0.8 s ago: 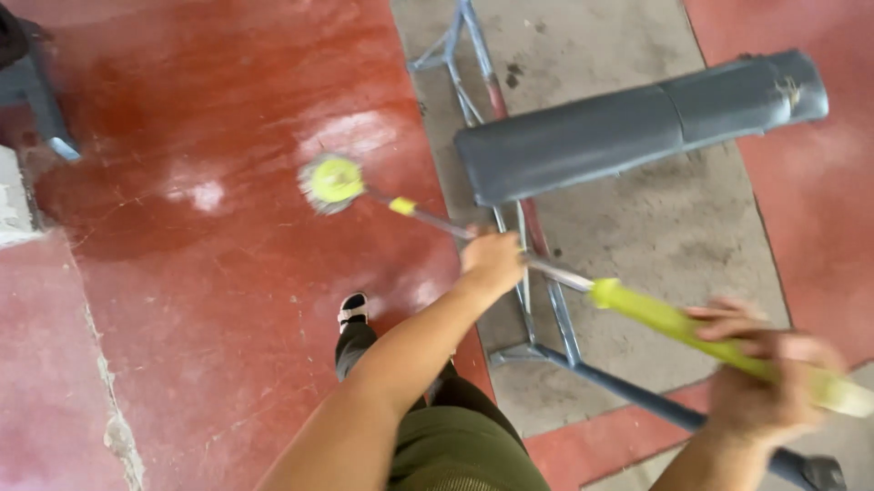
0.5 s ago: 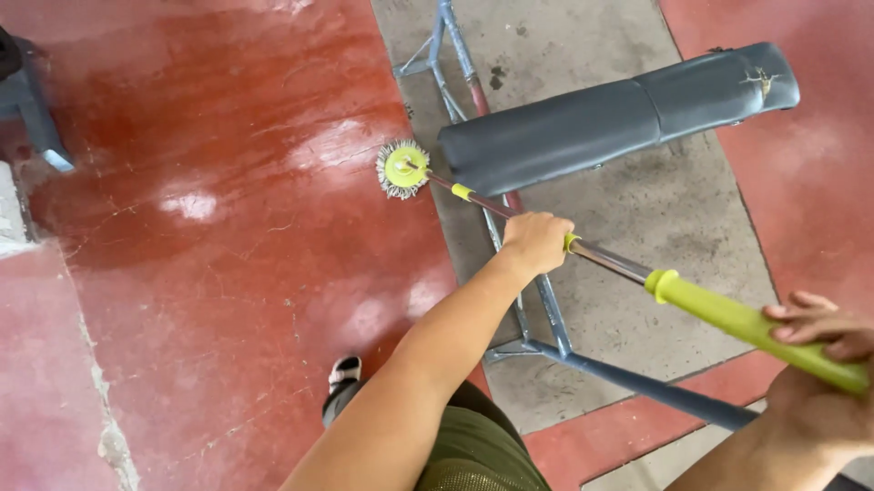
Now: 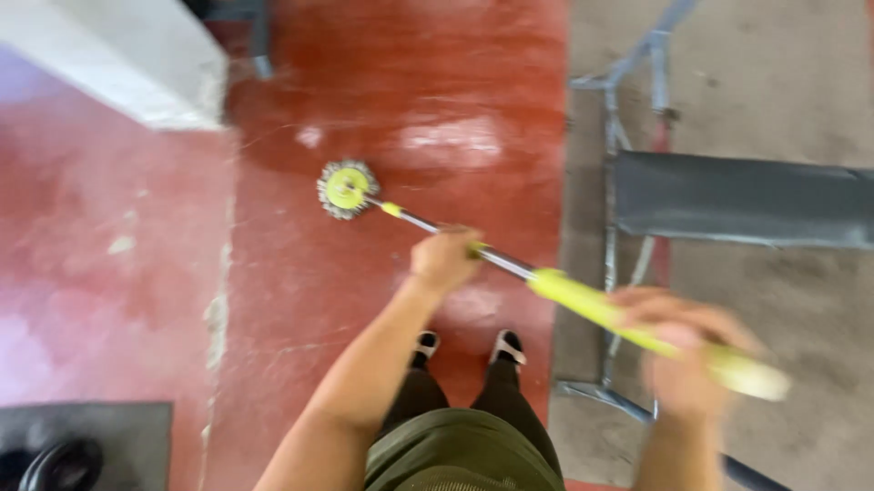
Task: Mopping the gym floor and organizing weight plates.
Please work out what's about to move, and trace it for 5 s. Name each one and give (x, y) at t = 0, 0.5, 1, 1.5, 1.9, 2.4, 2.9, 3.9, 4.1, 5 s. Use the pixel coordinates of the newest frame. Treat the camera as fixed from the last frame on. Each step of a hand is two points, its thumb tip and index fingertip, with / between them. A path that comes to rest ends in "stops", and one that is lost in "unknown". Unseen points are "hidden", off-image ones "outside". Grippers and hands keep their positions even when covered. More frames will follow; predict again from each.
spin mop with yellow-green handle: (474, 250) (177, 173) (417, 257) (781, 432) (641, 401) (186, 248) (70, 192) (640, 426) (611, 406) (124, 246)
left hand: (469, 260)/(474, 248) (264, 303)/(254, 283) (437, 280)/(428, 250) (726, 402)/(738, 395) (637, 391)/(626, 381) (252, 265)/(248, 234) (224, 298)/(212, 279) (623, 415)/(622, 401) (591, 394)/(592, 381) (216, 272)/(176, 233)
right hand: (668, 336)/(660, 328) (258, 223)/(259, 216) (530, 349)/(529, 340) outside outside (224, 325)/(221, 313) (152, 248)/(156, 246) outside outside (145, 350)/(157, 342)

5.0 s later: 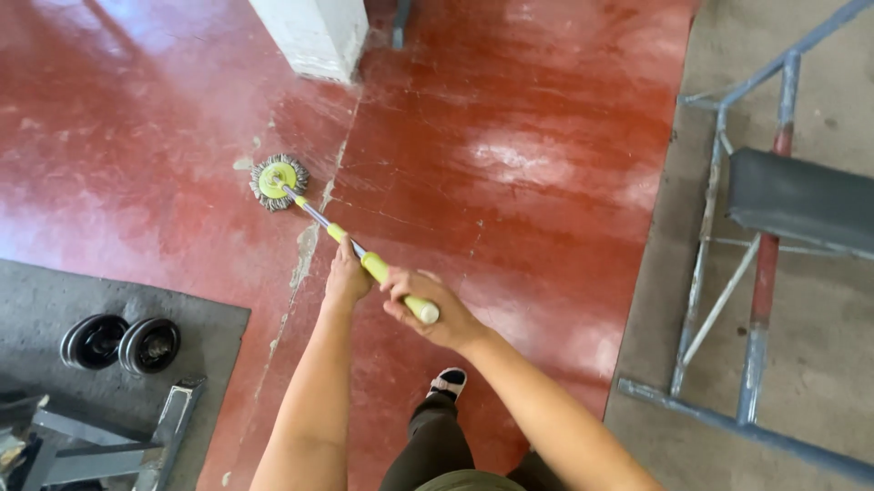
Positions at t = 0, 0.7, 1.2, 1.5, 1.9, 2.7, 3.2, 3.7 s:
spin mop with yellow-green handle: (337, 233) (554, 331) (594, 365) (588, 362) (590, 364) (590, 365) (539, 336) (345, 263)
left hand: (371, 278)/(346, 239) (574, 342)/(566, 310) (610, 349)/(585, 343) (599, 352)/(584, 339) (603, 349)/(586, 339) (592, 358)/(585, 345) (571, 340)/(565, 330) (391, 281)/(389, 270)
right hand: (384, 307)/(393, 302) (727, 441)/(734, 442) outside outside outside outside (744, 466)/(748, 464) (429, 342)/(434, 337)

